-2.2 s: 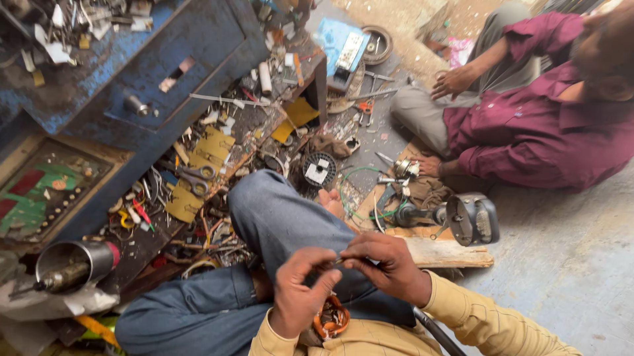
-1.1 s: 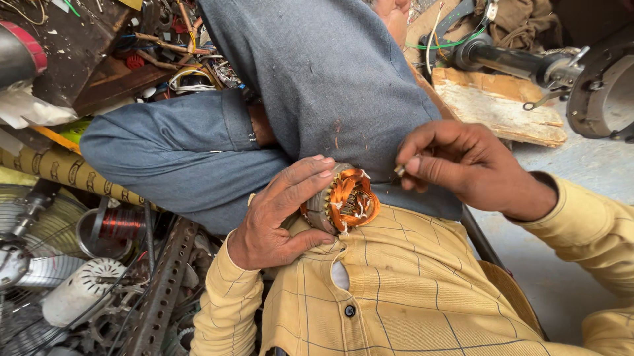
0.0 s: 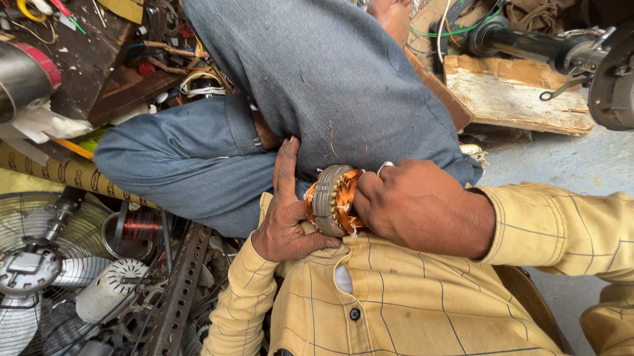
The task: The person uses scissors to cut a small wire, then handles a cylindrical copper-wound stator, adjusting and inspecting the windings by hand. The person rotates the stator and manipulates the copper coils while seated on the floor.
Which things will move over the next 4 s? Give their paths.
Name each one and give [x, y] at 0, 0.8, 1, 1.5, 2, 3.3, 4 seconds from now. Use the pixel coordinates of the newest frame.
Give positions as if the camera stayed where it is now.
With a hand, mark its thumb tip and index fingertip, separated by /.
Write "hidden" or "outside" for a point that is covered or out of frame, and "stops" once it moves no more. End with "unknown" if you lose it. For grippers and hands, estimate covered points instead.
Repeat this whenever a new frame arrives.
left hand: [339, 245]/[337, 207] [339, 244]/[337, 198] [339, 245]/[337, 198] [339, 244]/[339, 205] [340, 247]/[341, 199] [340, 234]/[326, 182] [310, 250]/[302, 176]
right hand: [377, 214]/[377, 196] [377, 204]/[377, 193] [388, 207]/[375, 189] [402, 203]/[368, 184] [394, 210]/[370, 186] [392, 217]/[362, 192] [389, 212]/[366, 188]

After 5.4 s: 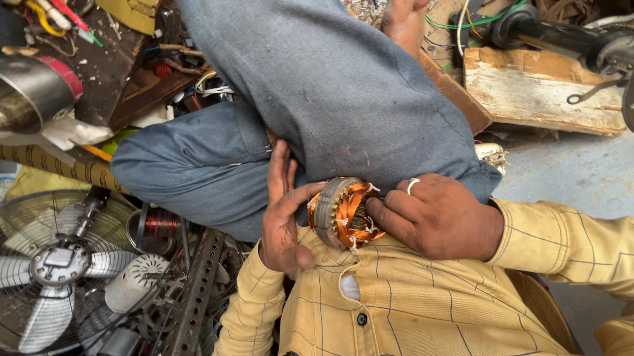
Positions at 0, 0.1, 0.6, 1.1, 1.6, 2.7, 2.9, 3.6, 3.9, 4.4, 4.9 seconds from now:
left hand: [305, 261]/[322, 188] [306, 255]/[318, 188] [333, 277]/[353, 215] [338, 278]/[294, 158] [343, 274]/[356, 201] [346, 270]/[347, 203] [345, 270]/[338, 182] [343, 270]/[344, 198] [342, 269]/[343, 196] [341, 269]/[339, 195] [343, 271]/[338, 204]
right hand: [397, 227]/[371, 202] [394, 226]/[372, 201] [391, 228]/[374, 200] [401, 228]/[372, 201] [387, 220]/[374, 197] [394, 228]/[370, 201] [396, 227]/[371, 200] [395, 227]/[372, 203] [424, 190]/[408, 177] [425, 150]/[421, 125] [404, 164]/[395, 152]

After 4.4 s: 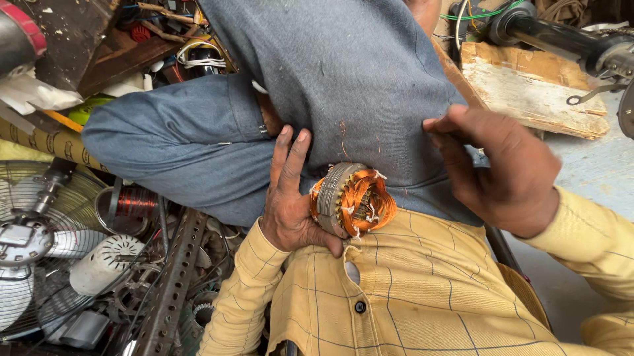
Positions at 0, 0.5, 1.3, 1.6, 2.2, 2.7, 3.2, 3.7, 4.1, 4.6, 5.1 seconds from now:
copper-wound stator: [352, 201] [351, 202] [350, 200] [349, 199] [351, 199] [348, 199] [348, 197] [350, 192] [352, 194] [350, 207] [347, 216]
left hand: [344, 257]/[345, 181] [346, 259]/[344, 190] [344, 257]/[342, 189] [349, 254]/[341, 186] [350, 254]/[340, 188] [348, 255]/[342, 186] [347, 252]/[343, 185] [348, 248]/[342, 180] [348, 247]/[343, 181] [338, 248]/[313, 183] [336, 227]/[341, 202]
right hand: [449, 137]/[455, 108] [422, 152]/[418, 136] [422, 167]/[423, 163] [389, 221]/[377, 192] [391, 226]/[397, 207] [383, 221]/[386, 204] [385, 205]/[383, 187] [402, 220]/[374, 182] [404, 224]/[388, 197] [412, 222]/[393, 201] [402, 238]/[365, 229]

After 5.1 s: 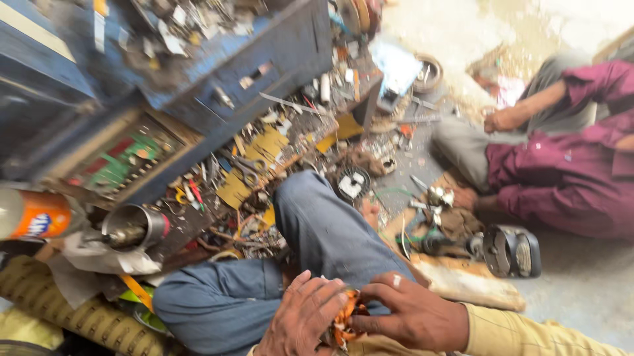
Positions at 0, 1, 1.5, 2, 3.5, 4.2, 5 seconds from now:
copper-wound stator: [343, 316] [348, 253] [345, 253] [341, 251] [336, 244] stops
left hand: [337, 340]/[339, 296] [328, 278]/[334, 253] [345, 278]/[338, 271] [341, 273]/[341, 263] [337, 269]/[331, 264] [330, 272]/[330, 278] [331, 273]/[326, 273]
right hand: [378, 334]/[354, 320] [371, 278]/[357, 266] [361, 278]/[349, 269] [368, 273]/[346, 270] [351, 267]/[342, 259] [357, 271]/[346, 268] [356, 272]/[346, 263]

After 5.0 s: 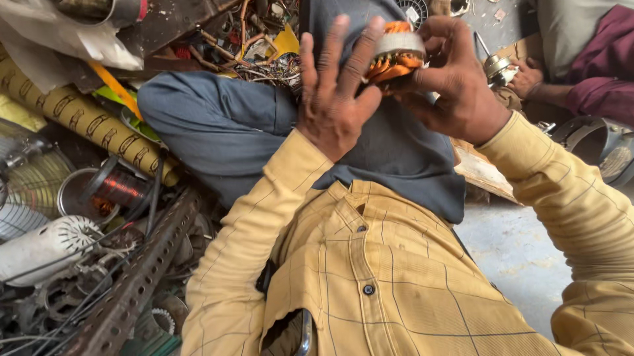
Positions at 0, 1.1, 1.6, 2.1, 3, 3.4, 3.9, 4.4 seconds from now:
copper-wound stator: [393, 55] [401, 46] [410, 53] [423, 84] [425, 97] [419, 95] [457, 119] [453, 140]
left hand: [377, 93]/[369, 92] [371, 36]/[371, 7] [387, 35]/[380, 4] [396, 81]/[400, 37] [402, 99]/[410, 54] [424, 98]/[433, 54] [378, 161]/[365, 98] [465, 196]/[480, 121]
right hand: [404, 102]/[399, 85] [459, 103]/[479, 51] [420, 122]/[454, 90] [482, 103]/[515, 60] [425, 103]/[440, 84] [428, 112]/[442, 63] [490, 93]/[426, 90] [473, 112]/[414, 106]

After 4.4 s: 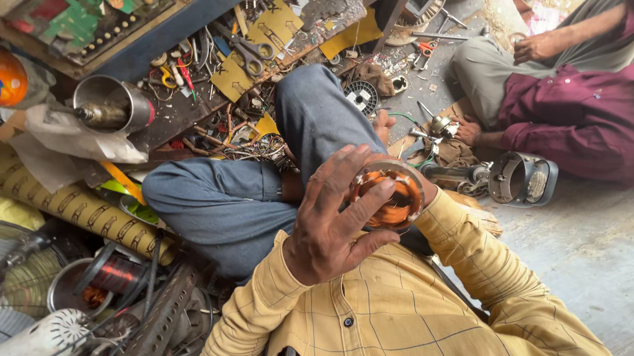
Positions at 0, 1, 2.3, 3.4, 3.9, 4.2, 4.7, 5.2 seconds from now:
copper-wound stator: [386, 196] [397, 210] [366, 207] [372, 221] [380, 230] [377, 221] [375, 217] [366, 218]
left hand: [399, 240]/[389, 183] [364, 229]/[356, 200] [350, 190]/[348, 191] [368, 195]/[372, 175] [362, 179]/[356, 147] [370, 257]/[353, 220] [379, 250]/[370, 237] [378, 256]/[366, 235]
right hand: [400, 171]/[358, 171] [390, 190]/[362, 193] [353, 208]/[341, 203] [356, 204]/[343, 204] [358, 209]/[344, 208] [359, 209]/[345, 208] [363, 213]/[348, 211] unknown

